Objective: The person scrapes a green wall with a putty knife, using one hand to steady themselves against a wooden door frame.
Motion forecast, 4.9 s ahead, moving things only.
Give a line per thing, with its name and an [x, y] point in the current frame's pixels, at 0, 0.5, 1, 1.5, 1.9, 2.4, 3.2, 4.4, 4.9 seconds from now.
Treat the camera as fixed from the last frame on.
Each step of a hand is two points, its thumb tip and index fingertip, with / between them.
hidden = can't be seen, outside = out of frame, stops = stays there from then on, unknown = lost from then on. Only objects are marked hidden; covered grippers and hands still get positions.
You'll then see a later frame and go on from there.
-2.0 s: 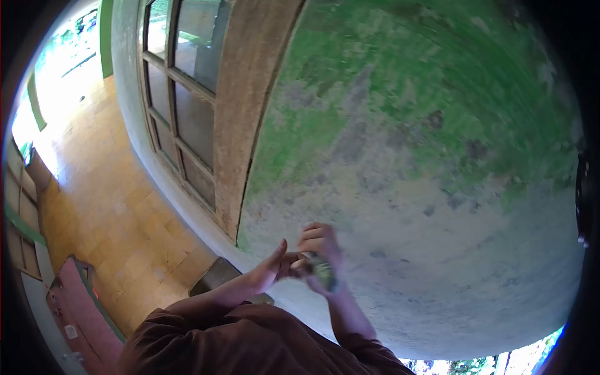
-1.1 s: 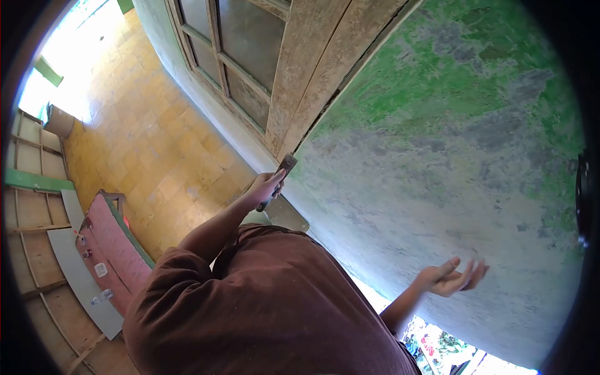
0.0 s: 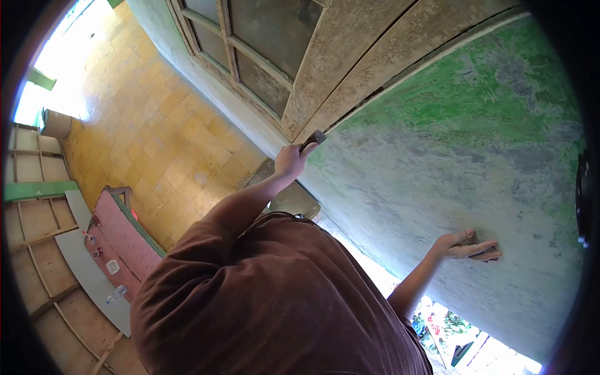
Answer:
putty knife with green-black handle: [304, 148] [304, 149] [302, 146] [305, 148] [308, 144] [306, 147] [309, 145] [546, 280] [562, 279]
left hand: [314, 146]/[302, 157] [315, 147]/[303, 157] [314, 143]/[302, 150] [316, 148]/[304, 153] [319, 141]/[307, 148] [315, 146]/[304, 152] [318, 148]/[306, 156] [317, 131]/[321, 105] [336, 128]/[335, 87]

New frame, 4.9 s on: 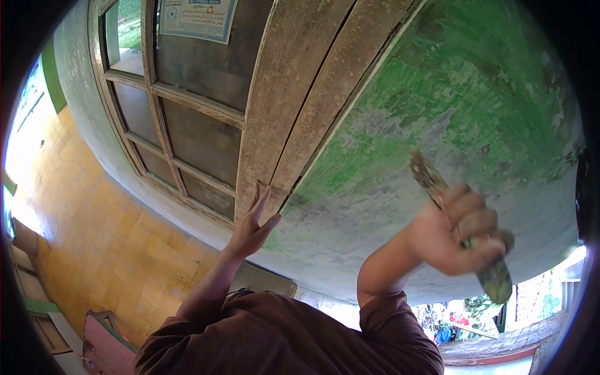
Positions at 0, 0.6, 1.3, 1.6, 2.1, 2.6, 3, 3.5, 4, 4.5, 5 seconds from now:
putty knife with green-black handle: [460, 223] [457, 220] [449, 193] [452, 192] [460, 219] [456, 212] [452, 187] [469, 229] [470, 217] [461, 189] [467, 212]
right hand: [497, 242]/[485, 244] [492, 231]/[467, 233] [480, 197]/[467, 211] [475, 181]/[464, 192] [486, 227]/[477, 231] [476, 207]/[472, 218] [474, 194]/[462, 208] [493, 228]/[478, 234] [498, 229]/[483, 231] [486, 182]/[469, 190] [491, 211]/[470, 217]

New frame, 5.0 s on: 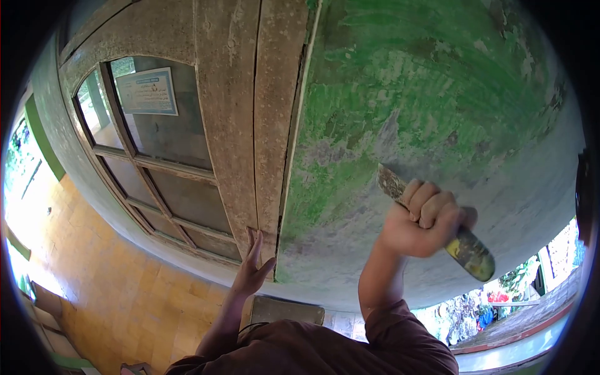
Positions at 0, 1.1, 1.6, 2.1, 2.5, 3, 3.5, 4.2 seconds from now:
putty knife with green-black handle: [435, 220] [376, 245] [404, 297] [418, 302] [405, 303] [400, 291] [406, 285] [399, 291]
right hand: [464, 212]/[441, 223] [382, 253]/[367, 237] [400, 300]/[401, 295] [411, 311]/[411, 303] [406, 297]/[398, 306] [402, 287]/[394, 294] [407, 278]/[400, 286] [400, 285]/[392, 294]

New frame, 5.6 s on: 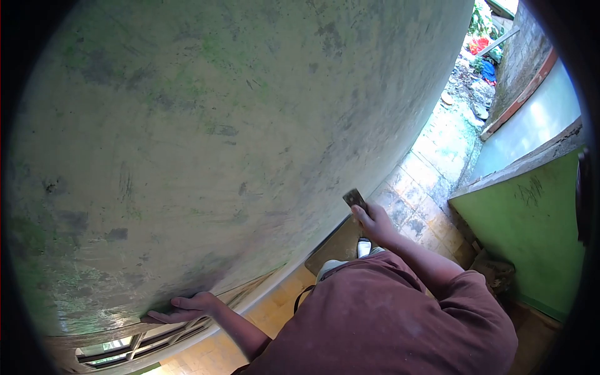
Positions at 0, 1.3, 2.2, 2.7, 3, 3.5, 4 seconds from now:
putty knife with green-black handle: [363, 210] [346, 194] [358, 208] [358, 205] [364, 207] [350, 198] [364, 204]
right hand: [354, 206]/[358, 217] [337, 189]/[344, 202] [349, 205]/[356, 215] [345, 198]/[352, 209] [352, 203]/[359, 214] [341, 194]/[349, 207] [354, 199]/[358, 211]

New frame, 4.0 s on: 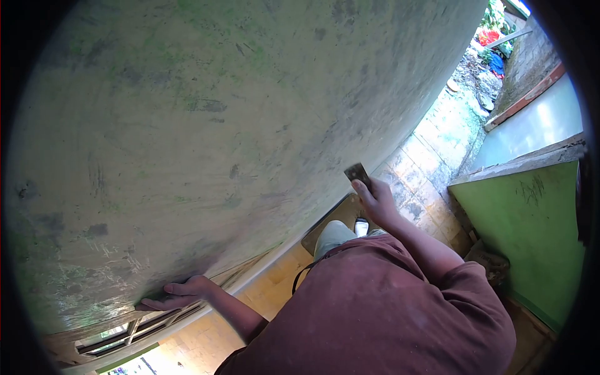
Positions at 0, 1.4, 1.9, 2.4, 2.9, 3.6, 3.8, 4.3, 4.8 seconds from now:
putty knife with green-black handle: [366, 187] [359, 185] [366, 201] [367, 203] [353, 172] [367, 194] [360, 184] [372, 192] [351, 176]
right hand: [355, 181]/[359, 193] [347, 171]/[354, 189] [357, 186]/[364, 204] [355, 189]/[362, 205] [339, 164]/[345, 181] [355, 188]/[362, 203] [347, 179]/[354, 191] [361, 188]/[367, 196] [341, 175]/[346, 180]

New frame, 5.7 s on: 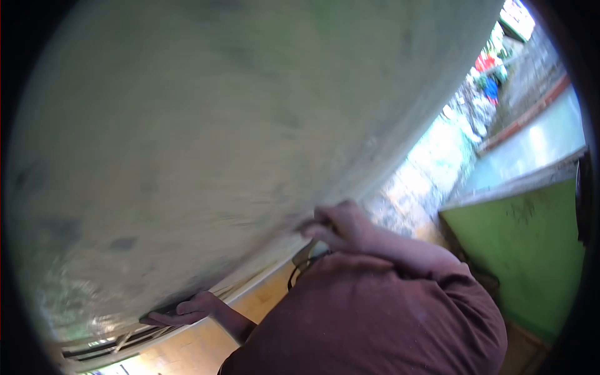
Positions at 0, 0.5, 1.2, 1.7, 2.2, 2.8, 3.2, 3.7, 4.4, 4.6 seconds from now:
putty knife with green-black handle: [319, 223] [258, 283] [211, 343] outside hidden hidden hidden hidden hidden hidden
left hand: [177, 313]/[148, 313] [212, 336]/[177, 334] [182, 326]/[195, 332] [178, 343]/[167, 334] [168, 306]/[137, 321] unknown
right hand: [304, 235]/[318, 226] [253, 298]/[262, 284] [239, 352]/[183, 324] outside unknown

